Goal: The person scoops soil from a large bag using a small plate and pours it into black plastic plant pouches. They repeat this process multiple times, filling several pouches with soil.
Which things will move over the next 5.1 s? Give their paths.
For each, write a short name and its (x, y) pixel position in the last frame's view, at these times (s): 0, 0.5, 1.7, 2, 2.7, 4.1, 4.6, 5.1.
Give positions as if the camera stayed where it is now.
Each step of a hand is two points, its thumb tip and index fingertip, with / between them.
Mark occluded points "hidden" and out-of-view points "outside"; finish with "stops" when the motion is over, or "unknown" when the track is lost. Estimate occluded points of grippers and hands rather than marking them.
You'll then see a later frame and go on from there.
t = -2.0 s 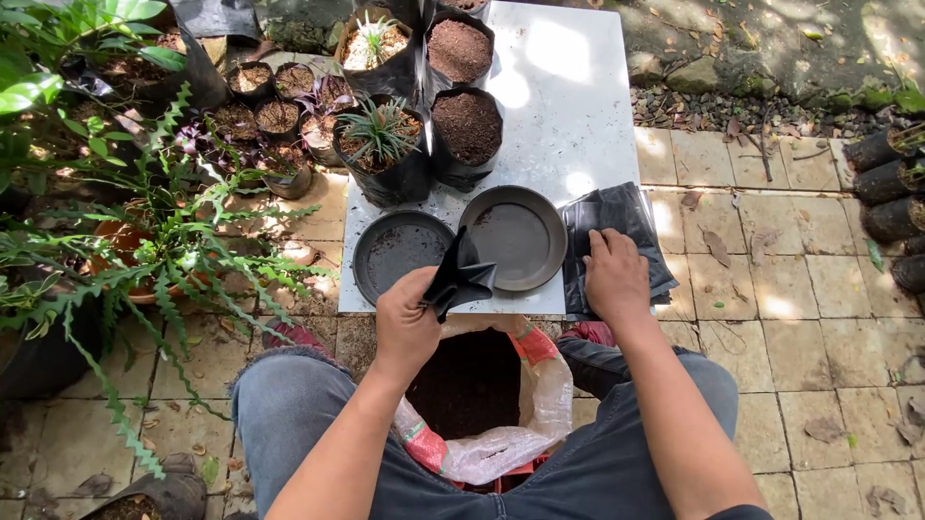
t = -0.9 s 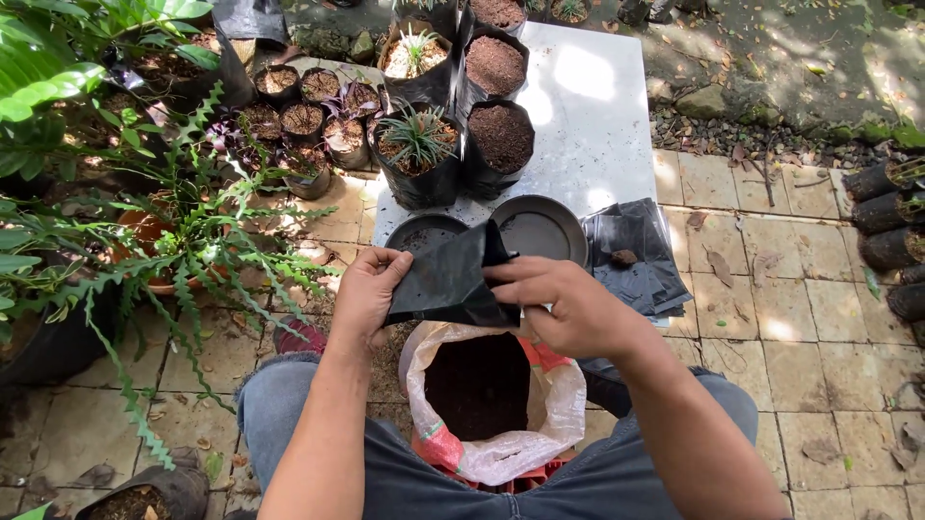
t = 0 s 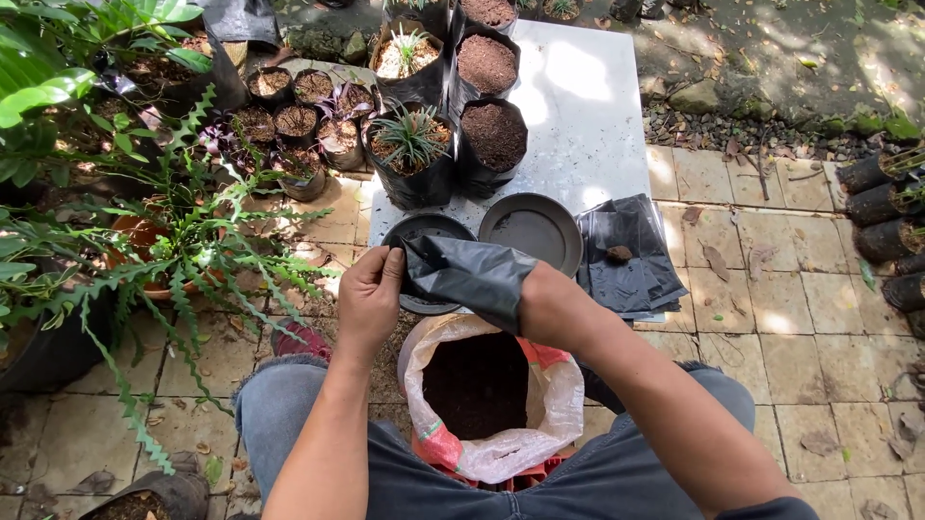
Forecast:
black plastic plant pouch: (465, 277) (459, 296) (451, 291) (450, 289) (449, 294) (406, 347) (381, 386) (384, 401)
small gray-green plate: (530, 238) (530, 238) (530, 238) (530, 238) (530, 238) (467, 380) (454, 389) (441, 399)
left hand: (399, 249)/(415, 262) (398, 250)/(408, 281) (396, 246)/(404, 257) (391, 245)/(399, 257) (391, 240)/(401, 251) (389, 301)/(384, 308) (382, 337)/(384, 336) (393, 357)/(401, 358)
right hand: (469, 290)/(453, 255) (462, 322)/(434, 285) (477, 332)/(463, 300) (477, 331)/(466, 297) (549, 261)/(553, 242) (492, 379)/(479, 359) (463, 350)/(464, 354) (458, 402)/(447, 382)

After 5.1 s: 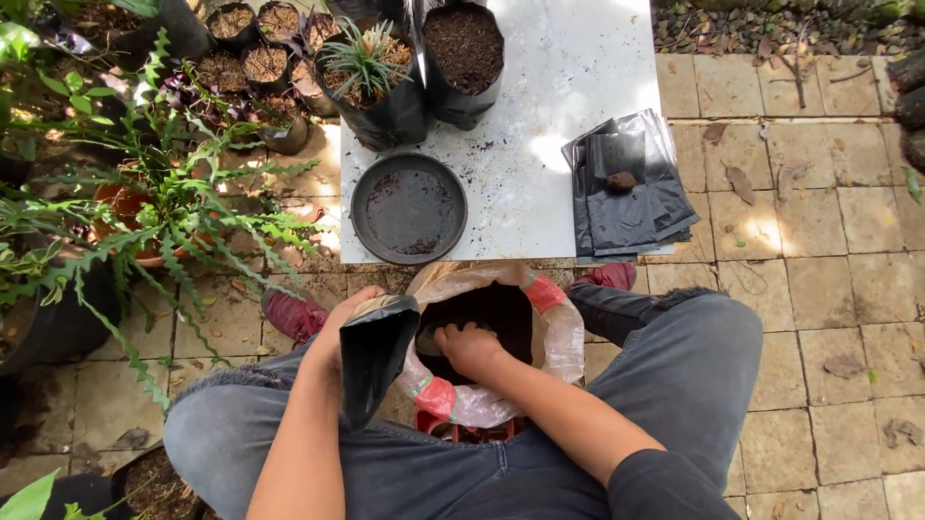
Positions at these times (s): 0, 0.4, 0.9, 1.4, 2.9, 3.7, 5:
black plastic plant pouch: (374, 352) (379, 355) (387, 357) (387, 354) (406, 324) (407, 317) (441, 302)
small gray-green plate: (437, 347) (454, 335) (454, 342) (475, 337) (567, 322) (539, 317) (547, 301)
left hand: (380, 308)/(389, 309) (382, 307)/(384, 313) (379, 303)/(378, 308) (371, 302)/(371, 308) (327, 312)/(340, 319) (328, 314)/(346, 318) (371, 302)/(420, 286)
right hand: (457, 348)/(445, 329) (487, 311)/(485, 298) (473, 345)/(462, 329) (505, 318)/(484, 295) (593, 320)/(601, 299) (566, 321)/(573, 304) (588, 281)/(577, 253)

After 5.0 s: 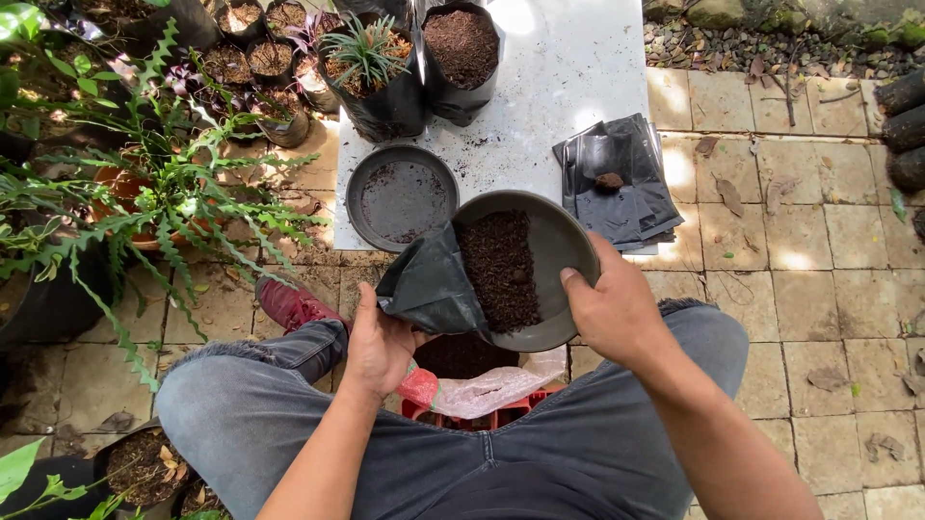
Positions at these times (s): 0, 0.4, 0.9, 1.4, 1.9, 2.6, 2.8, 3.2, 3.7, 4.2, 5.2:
black plastic plant pouch: (429, 286) (434, 266) (436, 254) (431, 254) (381, 249) (382, 245) (391, 243) (392, 178) (386, 187) (399, 179) (383, 177)
small gray-green plate: (523, 270) (500, 248) (470, 232) (415, 206) (517, 183) (507, 186) stops
left hand: (361, 283)/(410, 271) (371, 262)/(424, 256) (381, 253)/(430, 253) (386, 252)/(426, 241) (327, 235)/(365, 229) (326, 231)/(362, 224) (326, 225)/(372, 222) (342, 162)/(389, 181) (363, 203)/(357, 224) (364, 163)/(370, 184) (383, 200)/(366, 225)
right hand: (569, 266)/(560, 240) (560, 237)/(555, 197) (529, 229)/(513, 178) (495, 243)/(469, 167) (557, 209)/(563, 217) (521, 239)/(508, 277) (461, 260)/(466, 242) (434, 162)/(430, 147) (421, 167)/(424, 164) (429, 166)/(438, 166) (412, 159)/(421, 146)

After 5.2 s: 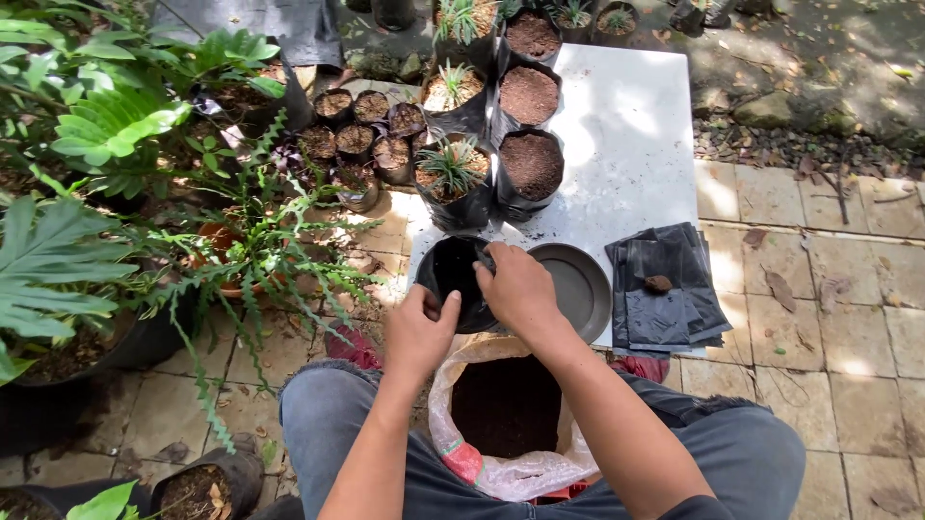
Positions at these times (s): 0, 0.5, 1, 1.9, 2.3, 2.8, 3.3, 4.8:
small gray-green plate: (571, 292) (571, 292) (571, 292) (571, 292) (571, 292) (571, 292) (571, 292) (517, 395)
left hand: (456, 295)/(437, 313) (440, 270)/(437, 292) (442, 280)/(425, 299) (431, 242)/(429, 245) (451, 233)/(439, 234) (433, 283)/(418, 279) (431, 237)/(423, 238) (475, 371)/(474, 367)
right hand: (484, 262)/(491, 249) (496, 265)/(501, 264) (494, 272)/(507, 256) (488, 315)/(483, 314) (498, 317)/(495, 322) (486, 313)/(488, 310) (504, 314)/(502, 320) (553, 388)/(543, 367)

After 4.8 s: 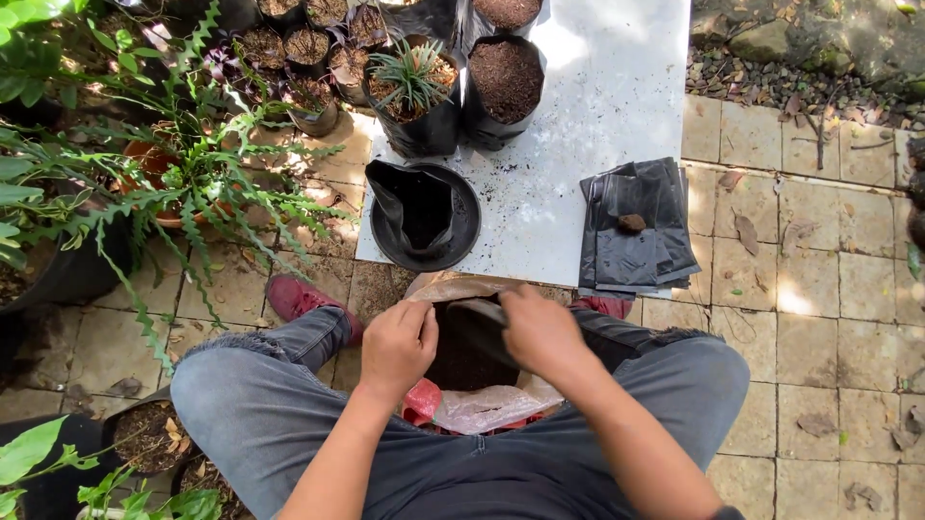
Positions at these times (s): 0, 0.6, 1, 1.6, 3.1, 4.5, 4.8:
black plastic plant pouch: (415, 205) (415, 205) (415, 205) (415, 205) (415, 205) (411, 226) (411, 231)
small gray-green plate: (477, 335) (444, 332) (451, 336) (451, 354) (520, 346) (459, 137) (453, 143)
left hand: (433, 312)/(432, 308) (408, 313)/(399, 316) (420, 312)/(417, 307) (427, 420)/(436, 429) (398, 292)/(397, 289) (386, 202)/(387, 232) (380, 191)/(375, 209)
right hand: (515, 329)/(506, 307) (475, 332)/(464, 313) (479, 335)/(477, 323) (475, 342)/(465, 324) (540, 333)/(539, 316) (510, 149)/(512, 131) (507, 151)/(509, 135)

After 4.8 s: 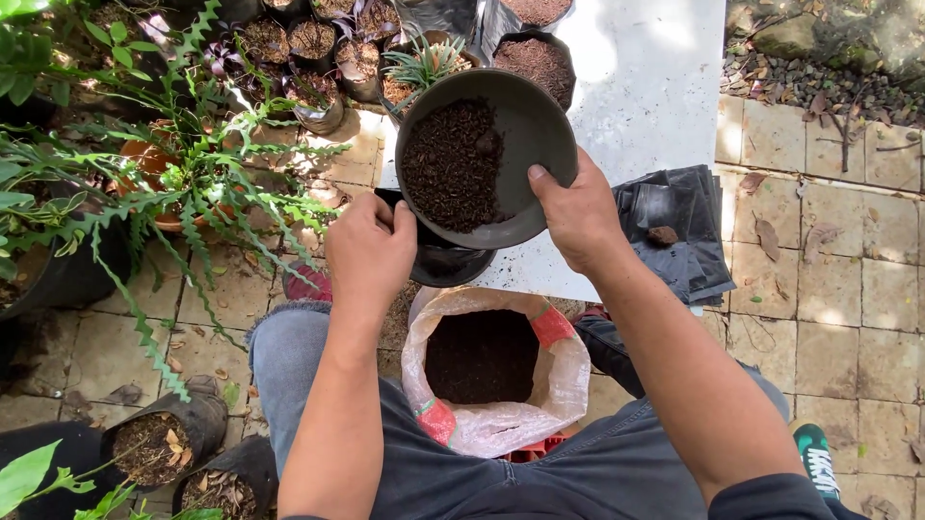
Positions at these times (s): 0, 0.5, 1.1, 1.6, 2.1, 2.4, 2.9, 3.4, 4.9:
black plastic plant pouch: (431, 248) (429, 244) (432, 240) (431, 239) (434, 235) (434, 227) (431, 225) (432, 217) (456, 227)
small gray-green plate: (486, 159) (478, 158) (468, 163) (453, 170) (440, 168) (432, 162) (416, 166) (596, 215) (568, 312)
left hand: (400, 207)/(393, 226) (388, 179)/(393, 178) (379, 177)/(393, 177) (376, 181)/(374, 168) (378, 179)/(371, 167) (379, 181)/(373, 168) (383, 183)/(380, 172) (403, 219)/(382, 241) (462, 280)/(464, 258)
right hand: (539, 164)/(539, 145) (536, 154)/(529, 136) (526, 154)/(515, 136) (512, 157)/(499, 137) (502, 165)/(486, 135) (499, 174)/(479, 136) (485, 186)/(458, 148) (644, 241)/(647, 222) (609, 319)/(609, 306)

